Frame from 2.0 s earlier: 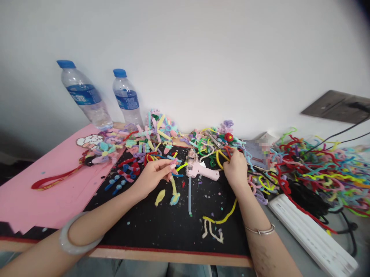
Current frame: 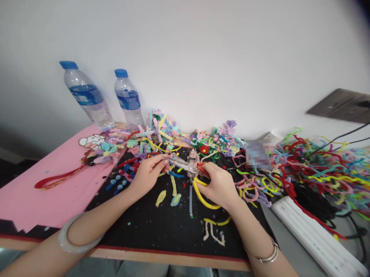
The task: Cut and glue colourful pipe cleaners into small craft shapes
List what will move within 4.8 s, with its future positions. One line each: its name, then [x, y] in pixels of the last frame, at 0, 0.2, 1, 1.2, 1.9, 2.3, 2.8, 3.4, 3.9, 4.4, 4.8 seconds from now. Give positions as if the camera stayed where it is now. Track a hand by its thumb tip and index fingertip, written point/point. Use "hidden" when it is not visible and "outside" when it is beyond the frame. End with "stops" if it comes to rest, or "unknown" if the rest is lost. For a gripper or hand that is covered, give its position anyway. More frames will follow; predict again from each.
red and yellow scissors: [196, 172] [195, 173] [196, 173] [196, 174] [212, 159] [222, 154] stops
short pink pipe cleaner piece: [167, 160] [168, 162] [169, 162] [170, 163] [172, 161] [173, 161] [183, 177] [181, 181] [159, 191] [154, 194] [154, 194]
left hand: [169, 160]/[170, 168] [169, 162]/[169, 172] [169, 162]/[169, 173] [171, 163]/[169, 174] [171, 160]/[174, 162] [172, 160]/[171, 157] [183, 179]/[180, 180] [181, 181]/[171, 188] [170, 187]/[151, 191] [159, 152]/[165, 147] [159, 148]/[164, 148]
right hand: [199, 180]/[199, 173] [199, 182]/[200, 175] [199, 182]/[200, 177] [202, 182]/[203, 180] [212, 165]/[216, 164] [232, 160]/[226, 149] [189, 178]/[187, 185] [187, 179]/[186, 186] [200, 173]/[200, 183] [200, 174]/[202, 186] [199, 174]/[202, 187]

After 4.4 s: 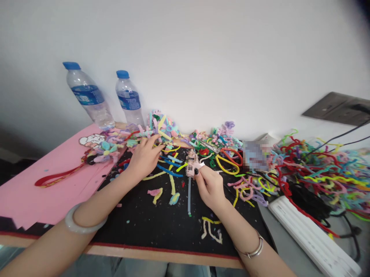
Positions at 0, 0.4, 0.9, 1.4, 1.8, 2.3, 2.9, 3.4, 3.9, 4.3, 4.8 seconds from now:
long yellow pipe cleaner: [158, 148] [161, 145] [183, 171] [197, 159] [198, 161] [199, 161] [200, 160] [200, 160] [200, 160] [200, 160] [190, 171]
short neon yellow pipe cleaner piece: [182, 168] [182, 168] [182, 168] [182, 168] [176, 153] [150, 133] [139, 129] [139, 128] [165, 163] [168, 185] [169, 184]
left hand: [159, 151]/[165, 147] [158, 148]/[163, 148] [175, 172]/[185, 173] [178, 167]/[181, 165] [174, 157]/[175, 157] [150, 139]/[149, 139] [141, 134]/[139, 135] [143, 134]/[141, 135] [165, 167]/[160, 171] [172, 179]/[163, 185] [172, 157]/[171, 170]
right hand: [199, 173]/[200, 185] [197, 174]/[200, 186] [188, 179]/[187, 182] [206, 168]/[203, 176] [206, 168]/[204, 176] [208, 167]/[205, 174] [210, 165]/[206, 172] [209, 166]/[206, 172] [209, 166]/[206, 172] [209, 167]/[205, 174] [199, 169]/[198, 187]

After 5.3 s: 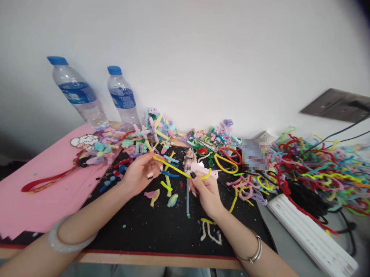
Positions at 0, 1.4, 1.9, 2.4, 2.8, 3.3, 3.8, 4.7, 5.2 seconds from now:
long yellow pipe cleaner: [184, 173] [195, 190] [197, 189] [192, 175] [197, 175] [201, 174] [204, 174] [200, 174] [193, 173]
short neon yellow pipe cleaner piece: [166, 186] hidden hidden hidden hidden hidden hidden [174, 175] [178, 188]
left hand: [156, 151]/[162, 159] [180, 175]/[172, 189] [177, 176]/[173, 186] [183, 195]/[172, 204] [183, 191]/[183, 180] [181, 184]/[181, 190] [178, 180]/[179, 182] [176, 178]/[173, 179] [180, 194]/[179, 193]
right hand: [194, 174]/[192, 192] [184, 183]/[189, 198] [183, 182]/[188, 199] [181, 187]/[184, 201] [187, 177]/[188, 193] [189, 176]/[187, 186] [195, 174]/[195, 186] [190, 176]/[191, 187] [183, 179]/[186, 192]

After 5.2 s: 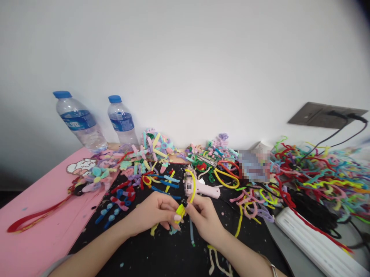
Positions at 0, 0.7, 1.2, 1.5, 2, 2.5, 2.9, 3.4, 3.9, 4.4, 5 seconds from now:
red and yellow scissors: [220, 169] [220, 169] [220, 169] [220, 169] [220, 169] [220, 169] [220, 169] [219, 168] [226, 162] [202, 184] [194, 193]
long yellow pipe cleaner: [194, 193] [190, 201] [206, 192] [200, 195] [201, 194] [197, 193] [188, 181] [175, 169] [169, 165] [163, 162] [170, 161]
short neon yellow pipe cleaner piece: [179, 212] [179, 224] [168, 185] [166, 187] stops
left hand: [182, 218]/[181, 217] [184, 233]/[180, 232] [171, 190]/[167, 184] [181, 218]/[175, 217] [180, 216]/[173, 226] [182, 213]/[179, 225] [179, 201]/[178, 211] [169, 186]/[170, 194] [165, 182]/[166, 190] [161, 178]/[163, 179] [164, 184]/[166, 192]
right hand: [185, 201]/[188, 216] [181, 209]/[192, 226] [198, 191]/[202, 208] [191, 197]/[198, 213] [192, 197]/[195, 213] [186, 202]/[188, 220] [205, 185]/[201, 194] [232, 177]/[226, 168] [227, 171]/[229, 164] [206, 191]/[207, 184] [200, 200]/[200, 195]

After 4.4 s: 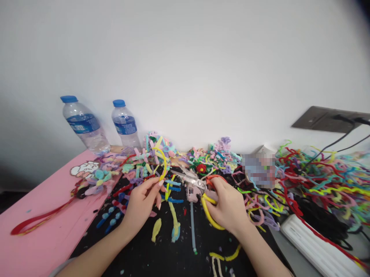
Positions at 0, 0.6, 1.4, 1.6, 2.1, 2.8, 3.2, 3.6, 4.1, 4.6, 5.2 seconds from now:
red and yellow scissors: [204, 189] [196, 198] [197, 199] [206, 186] [222, 164] [221, 169] stops
long yellow pipe cleaner: [165, 165] [172, 165] [178, 180] [178, 180] [178, 180] [176, 204] [184, 185] [185, 185] [184, 186] [178, 193] [184, 216]
short neon yellow pipe cleaner piece: [167, 192] [167, 192] [167, 192] [167, 192] [167, 192] [167, 192] [167, 192] [167, 192] [169, 192] [170, 186] [183, 204]
short yellow pipe cleaner piece: hidden hidden [167, 185] [165, 182] [171, 181] hidden hidden hidden hidden hidden [175, 204]
left hand: [162, 182]/[165, 183] [166, 188]/[167, 197] [167, 188]/[170, 192] [166, 185]/[168, 192] [168, 186]/[170, 179] [174, 193]/[172, 188] [157, 178]/[156, 177] [158, 181]/[158, 179] [165, 191]/[167, 191] [168, 188]/[167, 186] [183, 206]/[181, 221]
right hand: [208, 196]/[209, 188] [202, 206]/[202, 200] [205, 205]/[207, 206] [209, 191]/[212, 194] [226, 173]/[225, 162] [186, 205]/[186, 199] [198, 196]/[195, 196] [198, 196]/[195, 196] [197, 195]/[195, 196] [194, 201]/[190, 202] [189, 205]/[185, 200]

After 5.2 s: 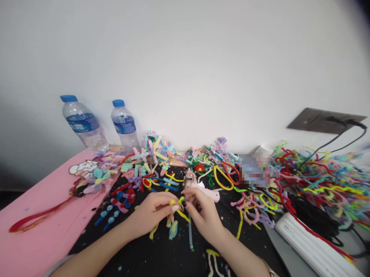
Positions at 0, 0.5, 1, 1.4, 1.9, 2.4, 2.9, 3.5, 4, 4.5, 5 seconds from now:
long yellow pipe cleaner: [181, 213] [177, 206] [172, 193] [174, 209] [170, 215] [172, 215] [175, 213] [176, 203] [189, 216] [180, 215] [182, 211]
short neon yellow pipe cleaner piece: [180, 201] [182, 200] [188, 193] [183, 212] [182, 212] [182, 204] [183, 204] [182, 206] [184, 209] [186, 208] [189, 205]
short yellow pipe cleaner piece: [172, 202] hidden hidden hidden [175, 198] [173, 199] [165, 205] hidden hidden hidden hidden
left hand: [180, 204]/[178, 218] [178, 200]/[180, 207] [171, 188]/[173, 193] [178, 200]/[179, 194] [179, 202]/[180, 202] [179, 205]/[182, 202] [168, 189]/[176, 204] [180, 211]/[178, 195] [179, 221]/[177, 210] [183, 219]/[180, 210] [179, 208]/[176, 218]
right hand: [187, 203]/[182, 198] [187, 200]/[189, 209] [198, 191]/[198, 201] [189, 201]/[189, 210] [188, 201]/[188, 210] [190, 198]/[192, 208] [192, 198]/[193, 208] [192, 200]/[190, 207] [179, 213]/[178, 206] [184, 208]/[180, 213] [185, 206]/[183, 208]

